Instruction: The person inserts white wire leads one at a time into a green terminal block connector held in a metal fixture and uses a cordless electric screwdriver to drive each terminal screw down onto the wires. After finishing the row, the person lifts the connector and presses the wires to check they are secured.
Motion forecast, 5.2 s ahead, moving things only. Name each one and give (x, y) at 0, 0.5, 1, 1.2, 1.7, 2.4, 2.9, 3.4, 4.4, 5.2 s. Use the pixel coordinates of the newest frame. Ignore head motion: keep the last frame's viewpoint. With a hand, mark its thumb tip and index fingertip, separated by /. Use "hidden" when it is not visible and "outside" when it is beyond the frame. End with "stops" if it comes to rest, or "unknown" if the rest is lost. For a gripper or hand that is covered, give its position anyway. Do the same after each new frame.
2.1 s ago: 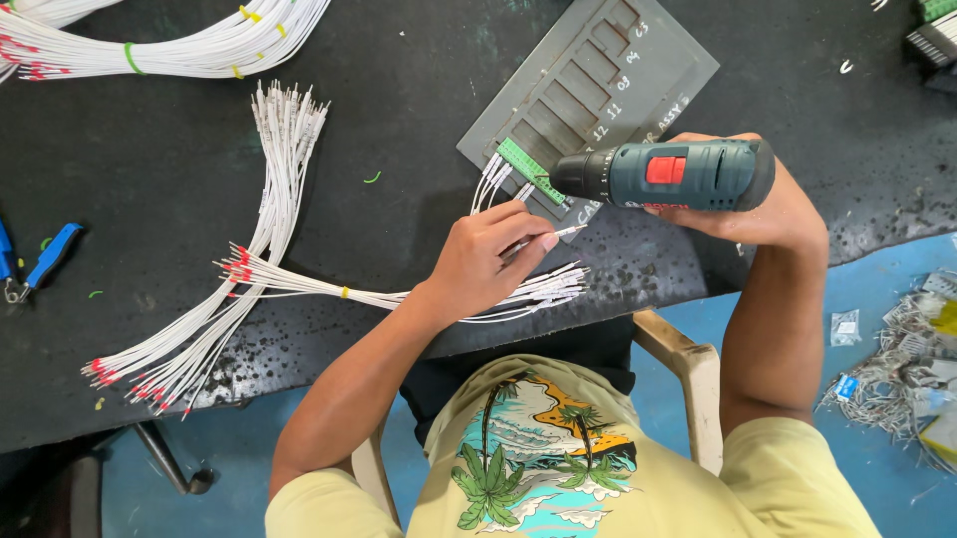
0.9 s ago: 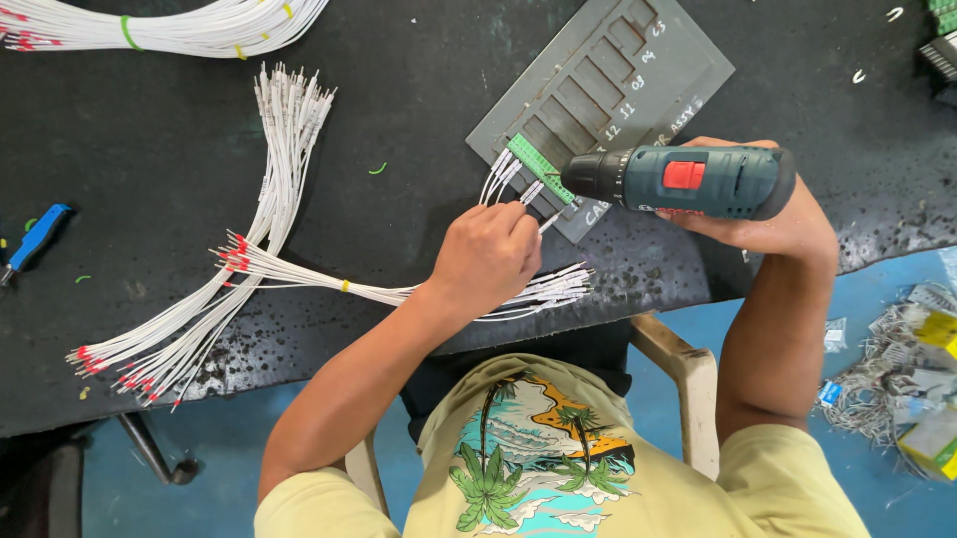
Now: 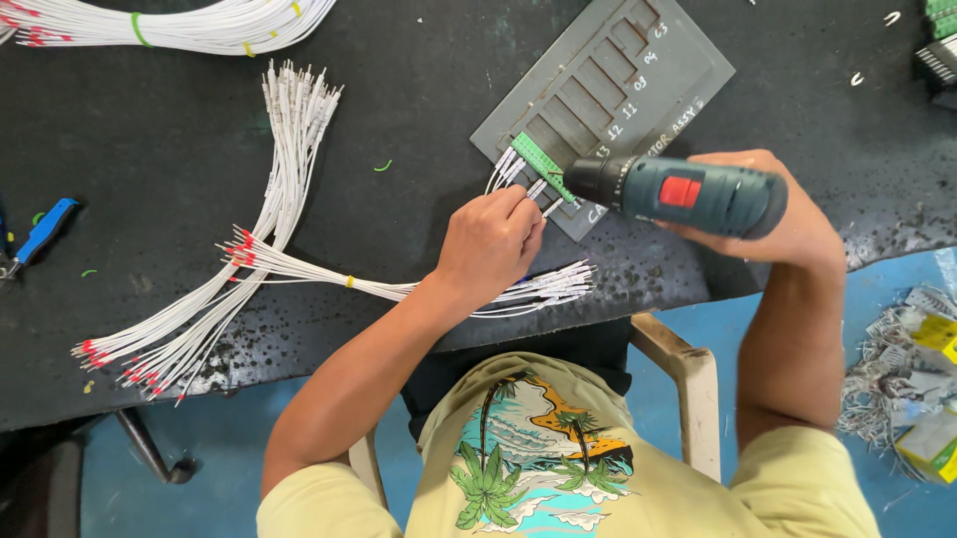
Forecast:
teal cordless screwdriver: (677, 193) (693, 225) (672, 219) (645, 216) (695, 214) (710, 226) (715, 223) (718, 222) (720, 234) (686, 196)
small yellow-tied bundle of white wires: (396, 290) (406, 297) (409, 299) stops
left hand: (538, 223)/(524, 228) (540, 232)/(528, 236) (545, 235)/(531, 239) (543, 238)/(531, 241) (561, 280)/(547, 274) (564, 277)/(557, 275) (518, 226)/(510, 231) (518, 225)/(510, 228) (527, 218)/(519, 223) (528, 216)/(520, 221)
right hand: (676, 234)/(669, 207) (688, 264)/(683, 237) (707, 248)/(698, 217) (705, 240)/(686, 202) (705, 256)/(685, 219) (717, 258)/(693, 213) (731, 260)/(696, 209) (750, 262)/(700, 212) (710, 270)/(707, 246) (671, 239)/(673, 207)

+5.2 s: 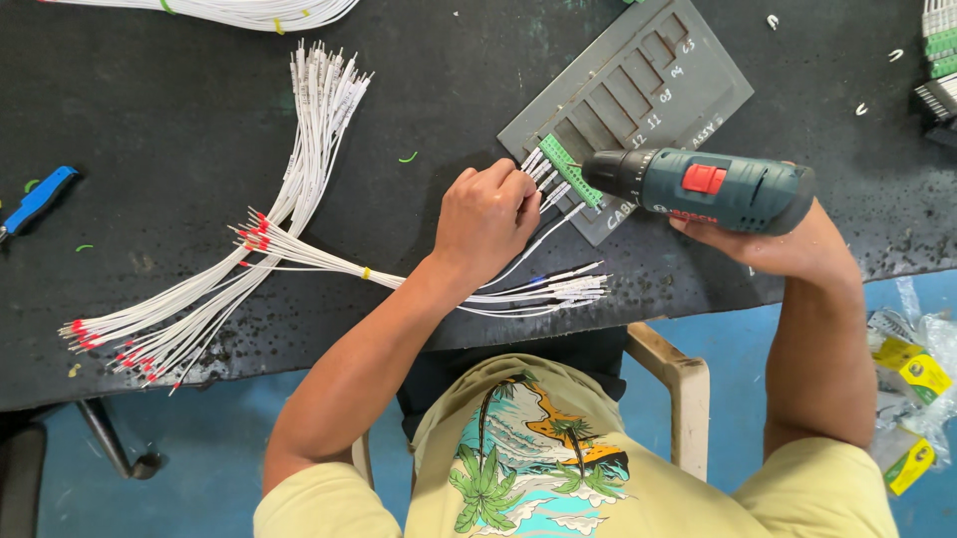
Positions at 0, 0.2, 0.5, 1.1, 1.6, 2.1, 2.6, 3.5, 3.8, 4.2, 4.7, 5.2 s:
teal cordless screwdriver: (701, 185) (696, 180) (688, 172) (660, 156) (662, 144) (694, 172) (698, 166) (703, 167) (704, 168) (706, 169) stops
left hand: (532, 198)/(524, 203) (532, 197)/(523, 202) (532, 197)/(524, 201) (531, 199)/(523, 204) (531, 199)/(520, 203) (576, 288)/(563, 271) (562, 239)/(558, 232) (545, 221)/(540, 227) (544, 219)/(537, 224) (546, 216)/(535, 221) stops
right hand: (682, 231)/(686, 197) (683, 228)/(680, 196) (702, 213)/(695, 175) (736, 181)/(689, 123) (702, 195)/(706, 157) (680, 217)/(678, 189) (680, 213)/(682, 178) (685, 213)/(686, 177) (684, 215)/(687, 175) (684, 215)/(688, 174) (687, 212)/(688, 173) (681, 216)/(682, 187)

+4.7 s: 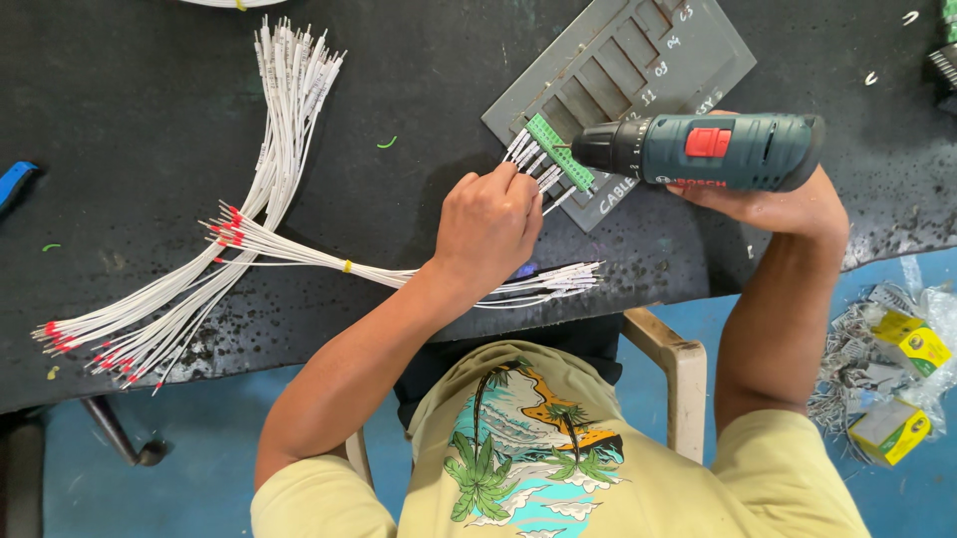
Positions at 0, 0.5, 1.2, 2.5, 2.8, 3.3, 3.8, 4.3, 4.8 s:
teal cordless screwdriver: (703, 149) (697, 155) (720, 178) (665, 165) (694, 158) (712, 175) stops
left hand: (537, 199)/(527, 204) (538, 196)/(524, 205) (541, 192)/(528, 199) (537, 192)/(530, 196) (558, 228)/(553, 218) (563, 254)/(555, 249) (541, 218)/(537, 218) (531, 201)/(526, 197) (507, 190)/(500, 190)
right hand: (682, 195)/(683, 153) (676, 198)/(677, 168) (698, 225)/(703, 192) (734, 198)/(696, 130) (728, 201)/(715, 149) (697, 215)/(700, 186) (698, 217)/(694, 179) stops

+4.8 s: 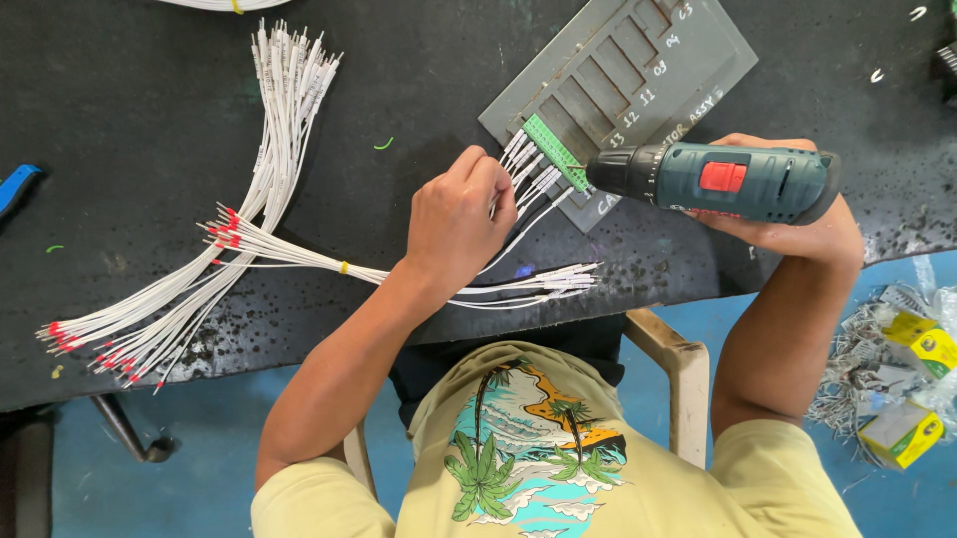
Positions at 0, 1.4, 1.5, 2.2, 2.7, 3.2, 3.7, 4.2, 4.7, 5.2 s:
teal cordless screwdriver: (718, 179) (716, 188) (710, 180) (672, 151) (638, 133) (682, 153) (682, 159) stops
left hand: (504, 190)/(498, 191) (517, 175)/(508, 177) (517, 175)/(508, 177) (516, 177)/(507, 177) (515, 174)/(508, 173) (561, 283)/(549, 268) (563, 252)/(561, 238) (567, 237)/(568, 235) stops
right hand: (699, 219)/(694, 177) (691, 232)/(697, 205) (681, 226)/(690, 200) (690, 200)/(677, 146) (709, 173)/(685, 120) (665, 203)/(666, 173) stops

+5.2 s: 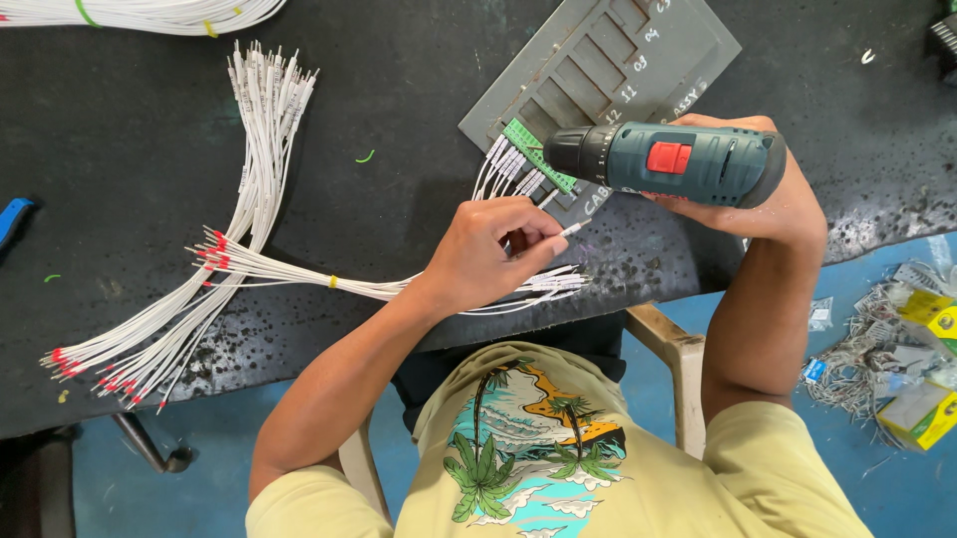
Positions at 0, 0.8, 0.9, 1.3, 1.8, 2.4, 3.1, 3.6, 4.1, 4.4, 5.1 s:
teal cordless screwdriver: (667, 160) (671, 161) (672, 163) (675, 162) (675, 162) (677, 159) (695, 164) (643, 165) (659, 150) (688, 149) (683, 163)
left hand: (559, 244)/(554, 237) (498, 206)/(491, 208) (499, 205)/(492, 207) (500, 203)/(491, 207) (500, 203)/(491, 207) (506, 195)/(497, 198) (512, 198)/(506, 204) (511, 200)/(504, 206) (511, 191)/(504, 195) (549, 265)/(535, 255) (539, 253)/(551, 237)
right hand: (656, 205)/(654, 163) (660, 204)/(657, 166) (659, 205)/(657, 165) (661, 203)/(656, 170) (662, 204)/(656, 174) (662, 202)/(658, 170) (676, 215)/(677, 180) (704, 198)/(676, 131) (703, 191)/(684, 139) (673, 200)/(670, 170) (667, 206)/(669, 171)

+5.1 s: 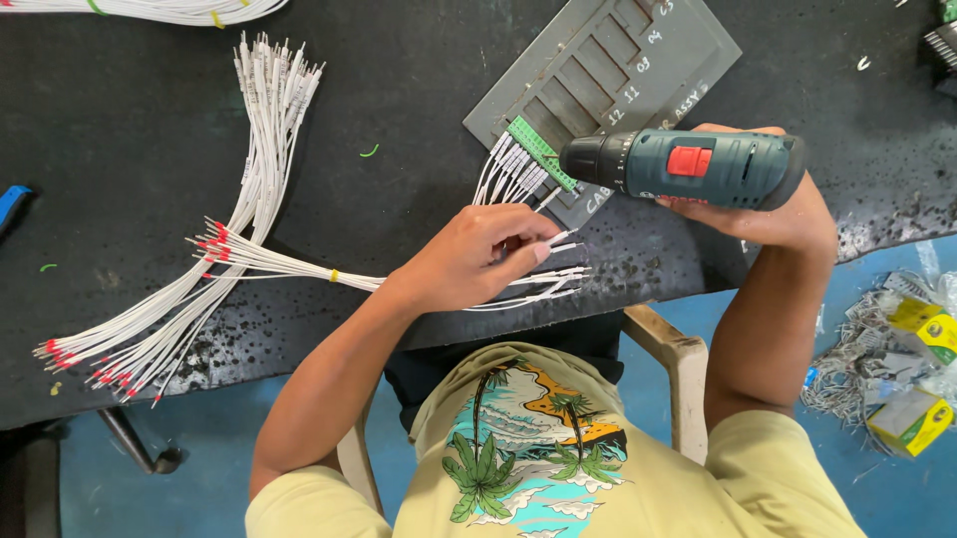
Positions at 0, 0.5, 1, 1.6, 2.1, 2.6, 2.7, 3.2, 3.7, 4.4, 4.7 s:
teal cordless screwdriver: (685, 166) (687, 172) (685, 173) (684, 175) (681, 170) (676, 172) (676, 172) (680, 173) (677, 180) (722, 208) (715, 203)
small yellow-tied bundle of white wires: (378, 284) (380, 285) (379, 286) (378, 287) (394, 293) (390, 295) (389, 295) (391, 295) (392, 291) (394, 296) (393, 299)
left hand: (542, 251)/(555, 235) (551, 247)/(542, 241) (542, 253)/(530, 252) (531, 233)/(520, 238) (558, 252)/(553, 247) (536, 230)/(520, 238) (537, 228)/(520, 238) (538, 226)/(523, 236) (541, 220)/(533, 224) (539, 222)/(538, 215) (539, 221)/(541, 214)
right hand: (668, 208)/(672, 173) (673, 214)/(671, 175) (671, 214)/(669, 177) (672, 215)/(670, 173) (666, 212)/(667, 174) (665, 213)/(663, 172) (666, 212)/(664, 173) (670, 213)/(667, 176) (666, 219)/(672, 196) (706, 253)/(703, 218) (755, 244)/(733, 201)

